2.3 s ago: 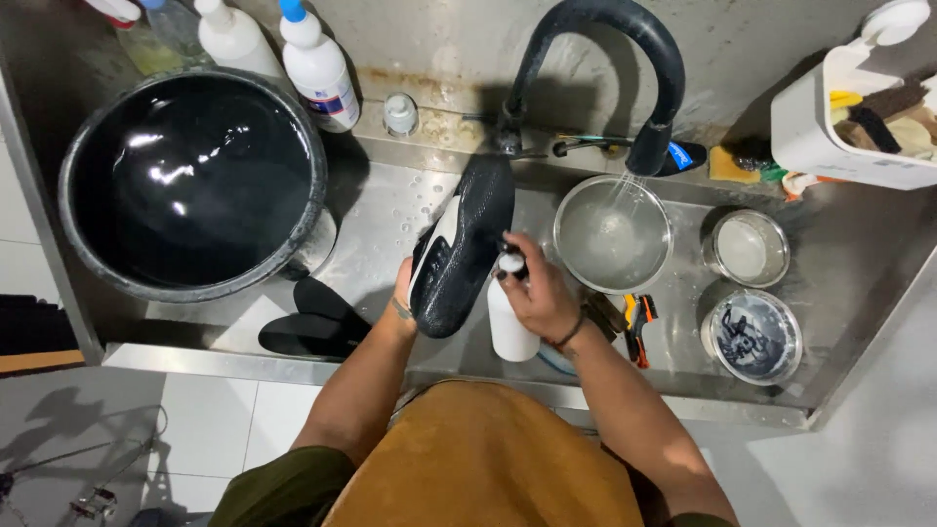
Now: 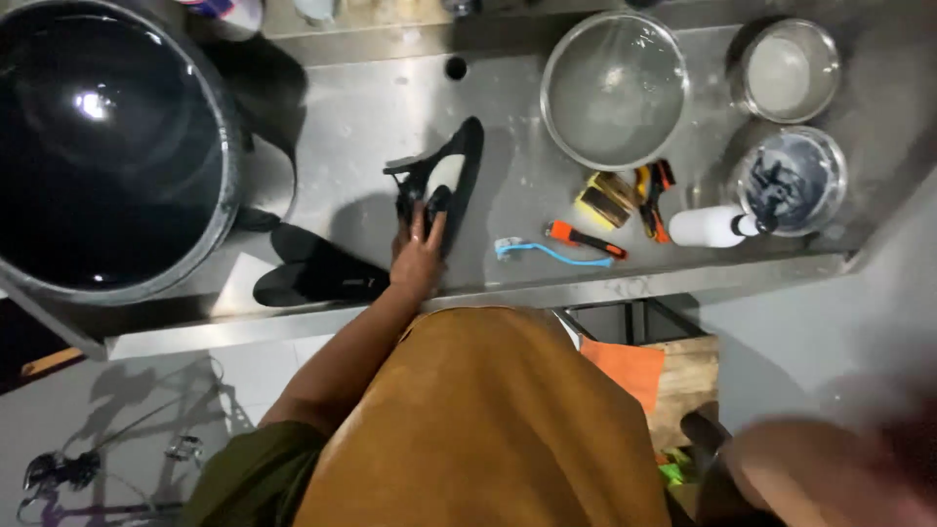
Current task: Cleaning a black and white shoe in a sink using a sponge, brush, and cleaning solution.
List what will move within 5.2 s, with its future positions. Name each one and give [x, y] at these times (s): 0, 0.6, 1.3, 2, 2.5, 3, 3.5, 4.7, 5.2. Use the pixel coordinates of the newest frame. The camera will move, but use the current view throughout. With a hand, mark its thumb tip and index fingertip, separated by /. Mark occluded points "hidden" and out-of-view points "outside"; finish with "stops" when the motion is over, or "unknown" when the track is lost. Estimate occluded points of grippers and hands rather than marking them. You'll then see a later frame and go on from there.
black and white shoe: [444, 183] [428, 168] [425, 163] [429, 161] [428, 150] [407, 146] [390, 146] [411, 149] [415, 153]
yellow-bristled block brush: [602, 206] [602, 206] [604, 215] [611, 206] [579, 92] [416, 115] [415, 120] [408, 138] [456, 118]
left hand: [442, 267]/[439, 212] [416, 232]/[397, 174] [414, 209]/[376, 178] [421, 208]/[383, 181] [421, 197]/[388, 152] [395, 185]/[372, 151] [380, 177]/[359, 140] [409, 193]/[379, 158] [407, 197]/[375, 172]
right hand: [852, 344]/[891, 257] [530, 265]/[524, 258] [574, 212]/[600, 210] [574, 214]/[607, 202] [572, 99]/[591, 81] [413, 136]/[427, 121] [423, 143]/[437, 118] [422, 162]/[437, 140] [458, 127]/[480, 117]

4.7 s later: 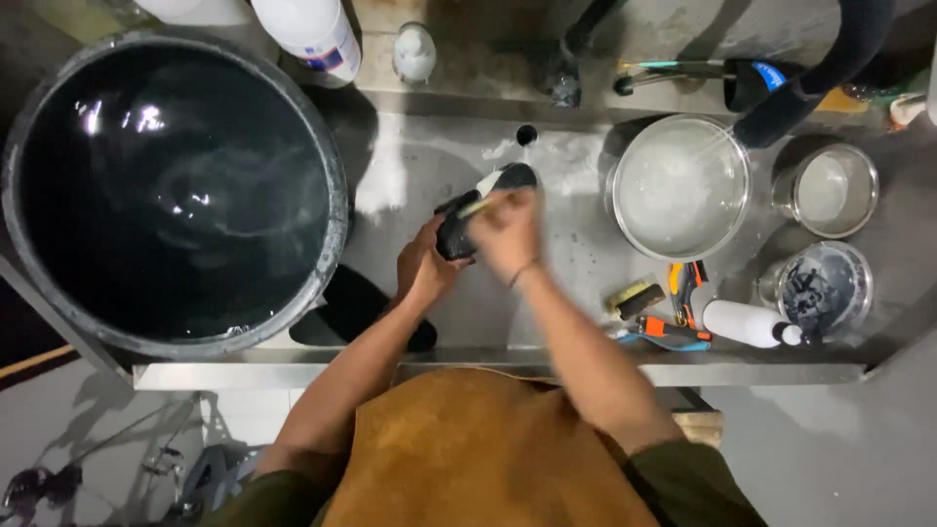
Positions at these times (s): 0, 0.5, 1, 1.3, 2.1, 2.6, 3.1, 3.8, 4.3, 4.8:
black and white shoe: [477, 212] [481, 217] [466, 223] [470, 228] [476, 220] [473, 240] [470, 234] [458, 243] [460, 246] [476, 248]
yellow-bristled block brush: [482, 206] [532, 196] [526, 202] [532, 188] [513, 244] [500, 223] [565, 189] [486, 233] [498, 220] [521, 222]
left hand: [470, 257]/[441, 214] [469, 262]/[435, 227] [450, 253]/[417, 221] [453, 257]/[428, 217] [531, 253]/[526, 213] [478, 279]/[477, 220] [441, 271]/[425, 230] [440, 268]/[421, 226] [440, 270]/[421, 232] [436, 286]/[438, 237]
right hand: [479, 220]/[497, 201] [522, 193]/[540, 183] [519, 209]/[529, 200] [518, 188]/[534, 176] [495, 271]/[507, 231] [509, 230]/[511, 218] [542, 199]/[565, 182] [472, 249]/[480, 224] [487, 227]/[492, 220] [510, 228]/[516, 216]

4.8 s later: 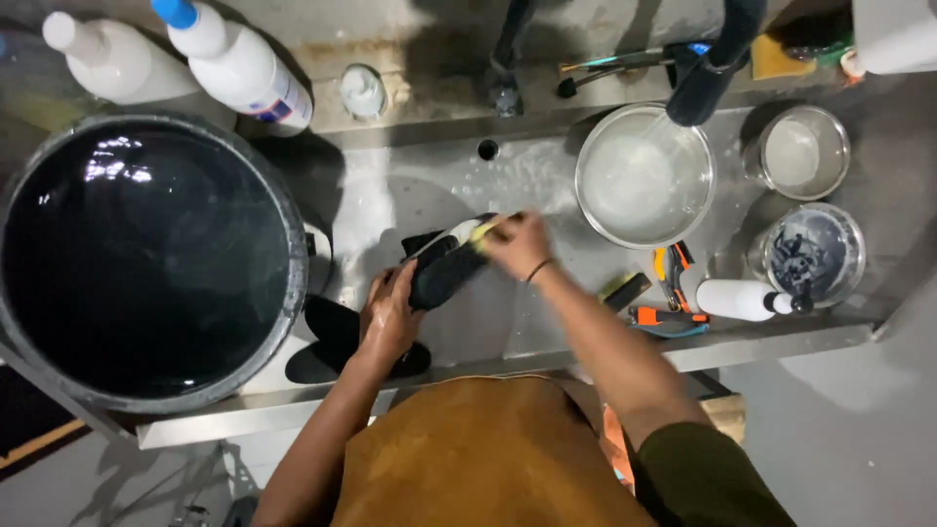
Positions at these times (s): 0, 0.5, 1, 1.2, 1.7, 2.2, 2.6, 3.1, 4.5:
black and white shoe: [451, 263] [436, 277] [455, 259] [448, 266] [462, 252] [473, 232] [457, 250] [494, 258] [467, 270]
yellow-bristled block brush: [492, 231] [459, 239] [526, 227] [483, 254] [545, 288] stops
orange and black handled brush: [669, 318] [669, 318] [669, 318] [669, 318] [669, 318] [669, 318] [663, 317] [664, 322] [664, 231]
left hand: [419, 307]/[410, 258] [422, 310]/[418, 263] [439, 301]/[409, 260] [432, 306]/[408, 263] [423, 294]/[427, 245] [439, 263]/[430, 199] [429, 300]/[406, 250] [462, 320]/[425, 289] [455, 319]/[420, 286]
right hand: [483, 240]/[489, 227] [452, 252]/[455, 234] [513, 226]/[532, 213] [478, 256]/[486, 242] [630, 183]/[628, 175] [528, 206]/[520, 203] [667, 306]/[656, 304] [678, 323]/[665, 315] [658, 230]/[662, 214]

